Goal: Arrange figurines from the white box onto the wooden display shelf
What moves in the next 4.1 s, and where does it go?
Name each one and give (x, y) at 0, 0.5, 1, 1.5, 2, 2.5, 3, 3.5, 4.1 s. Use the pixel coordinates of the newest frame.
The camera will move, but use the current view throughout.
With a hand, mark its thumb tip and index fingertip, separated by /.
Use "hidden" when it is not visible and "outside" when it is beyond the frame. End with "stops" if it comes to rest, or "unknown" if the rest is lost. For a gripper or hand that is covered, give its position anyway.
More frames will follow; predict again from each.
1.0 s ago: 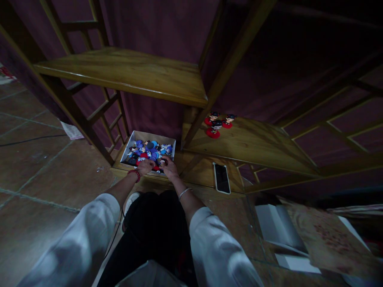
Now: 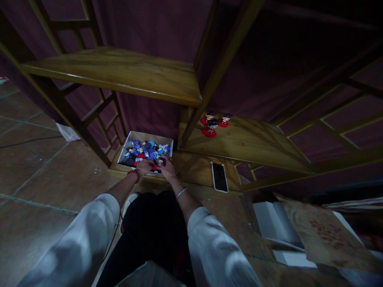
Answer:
small black-haired figurine: (160, 162) (161, 162) (160, 162) (160, 164) (158, 166) (156, 169) (156, 170) (158, 169) (159, 167)
right hand: (159, 165)/(160, 156) (159, 165)/(160, 157) (160, 163)/(162, 158) (160, 166)/(163, 159) (157, 167)/(159, 161) (157, 169)/(158, 162) (157, 169)/(158, 166) (158, 168)/(158, 166) (160, 168)/(160, 162)

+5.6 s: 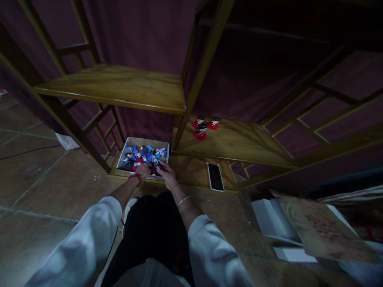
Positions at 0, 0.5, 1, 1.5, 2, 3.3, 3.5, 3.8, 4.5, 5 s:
small black-haired figurine: (160, 167) (160, 167) (161, 166) (161, 167) (162, 169) (171, 175) (174, 176) (175, 176) stops
round red figurine base: (153, 171) (153, 171) (150, 168) (150, 170) (153, 171) (162, 180) (165, 182) (168, 182) (169, 183) (171, 183)
left hand: (150, 170)/(152, 168) (150, 172)/(151, 169) (149, 168)/(151, 166) (149, 166)/(151, 166) (152, 170)/(152, 167) (159, 180)/(162, 176) (162, 182)/(164, 177) (165, 183)/(166, 178) stops
right hand: (157, 169)/(160, 164) (157, 169)/(160, 164) (160, 168)/(163, 163) (160, 169)/(162, 164) (161, 172)/(163, 166) (168, 179)/(169, 169) (172, 180)/(172, 170) (174, 180)/(174, 170) (177, 178)/(176, 169) (178, 179)/(177, 170)

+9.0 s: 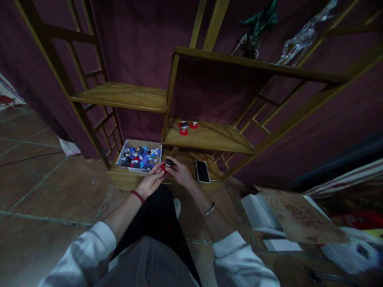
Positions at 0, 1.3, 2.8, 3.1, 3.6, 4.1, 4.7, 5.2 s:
small black-haired figurine: (169, 163) (168, 164) (169, 164) (170, 164) (171, 164) (176, 162) (185, 156) (189, 157)
round red figurine base: (163, 167) (164, 169) (168, 172) (169, 172) (170, 172) (174, 170) (183, 163) (187, 163)
left hand: (163, 172)/(163, 163) (162, 171)/(163, 163) (166, 168)/(166, 164) (167, 168)/(167, 165) (169, 169)/(167, 165) (173, 172)/(174, 163) (185, 167)/(185, 158) (190, 166)/(191, 159)
right hand: (167, 169)/(165, 158) (167, 169)/(163, 160) (169, 168)/(166, 159) (170, 168)/(167, 159) (171, 169)/(168, 160) (175, 167)/(173, 157) (184, 161)/(182, 155) (188, 161)/(186, 156)

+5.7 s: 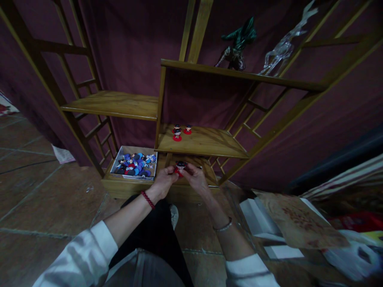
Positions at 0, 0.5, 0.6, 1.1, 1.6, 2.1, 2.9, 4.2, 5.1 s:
small black-haired figurine: (181, 166) (184, 162) (185, 161) (188, 158) (196, 150) (199, 142) (196, 135) stops
round red figurine base: (178, 171) (181, 168) (182, 167) (186, 163) (193, 157) (196, 148) (193, 140) hidden (194, 139)
left hand: (182, 176)/(183, 169) (184, 173)/(186, 164) (184, 172)/(186, 163) (188, 168)/(190, 159) (195, 160)/(197, 152) (198, 151)/(198, 145) (193, 143)/(193, 139) (193, 139)/(193, 138) (191, 140)/(192, 138)
right hand: (181, 171)/(179, 165) (183, 167)/(181, 162) (184, 166)/(182, 162) (188, 163)/(187, 158) (196, 155)/(194, 150) (199, 147)/(197, 143) (196, 139)/(195, 137) (194, 136)/(194, 135) (194, 138)/(193, 134)

